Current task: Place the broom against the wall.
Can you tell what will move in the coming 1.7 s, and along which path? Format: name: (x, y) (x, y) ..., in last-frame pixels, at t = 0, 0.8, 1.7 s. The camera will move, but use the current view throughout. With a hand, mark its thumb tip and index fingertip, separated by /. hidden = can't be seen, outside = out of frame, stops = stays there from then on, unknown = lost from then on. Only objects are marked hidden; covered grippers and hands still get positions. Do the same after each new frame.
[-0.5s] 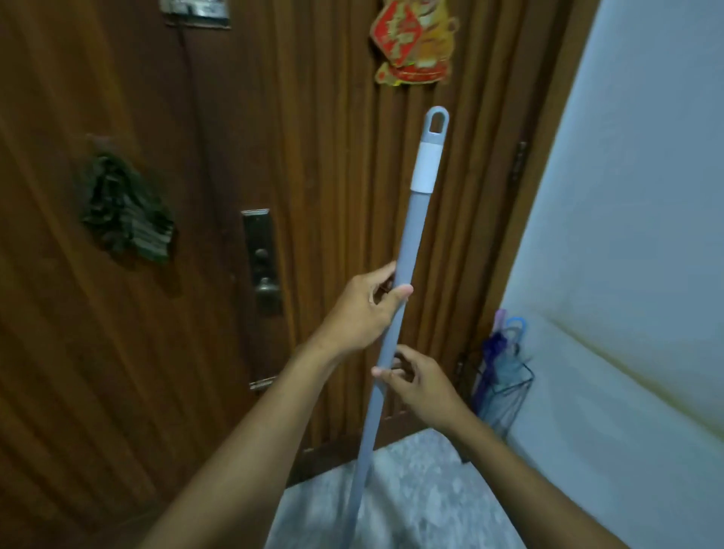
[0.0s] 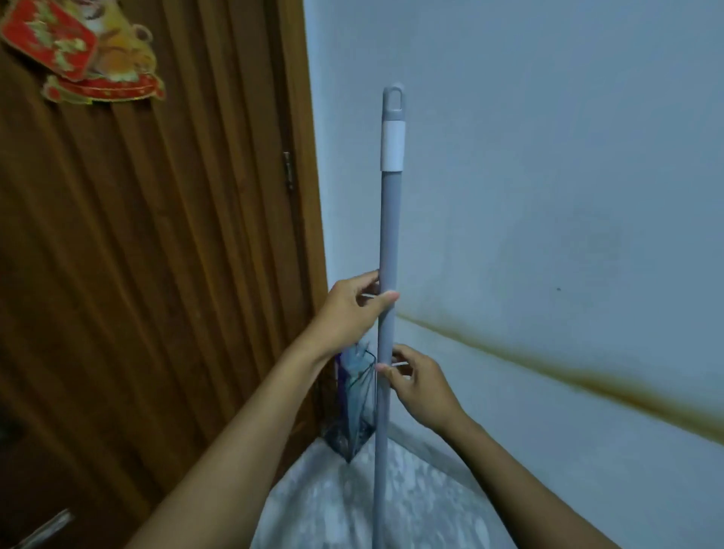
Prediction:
broom with gray handle and orange head: (385, 353) (497, 346) (514, 343)
left hand: (395, 294)/(399, 282) (515, 309)/(516, 309) (531, 311)/(530, 310)
right hand: (378, 361)/(375, 355) (493, 352)/(497, 352) (512, 350)/(510, 351)

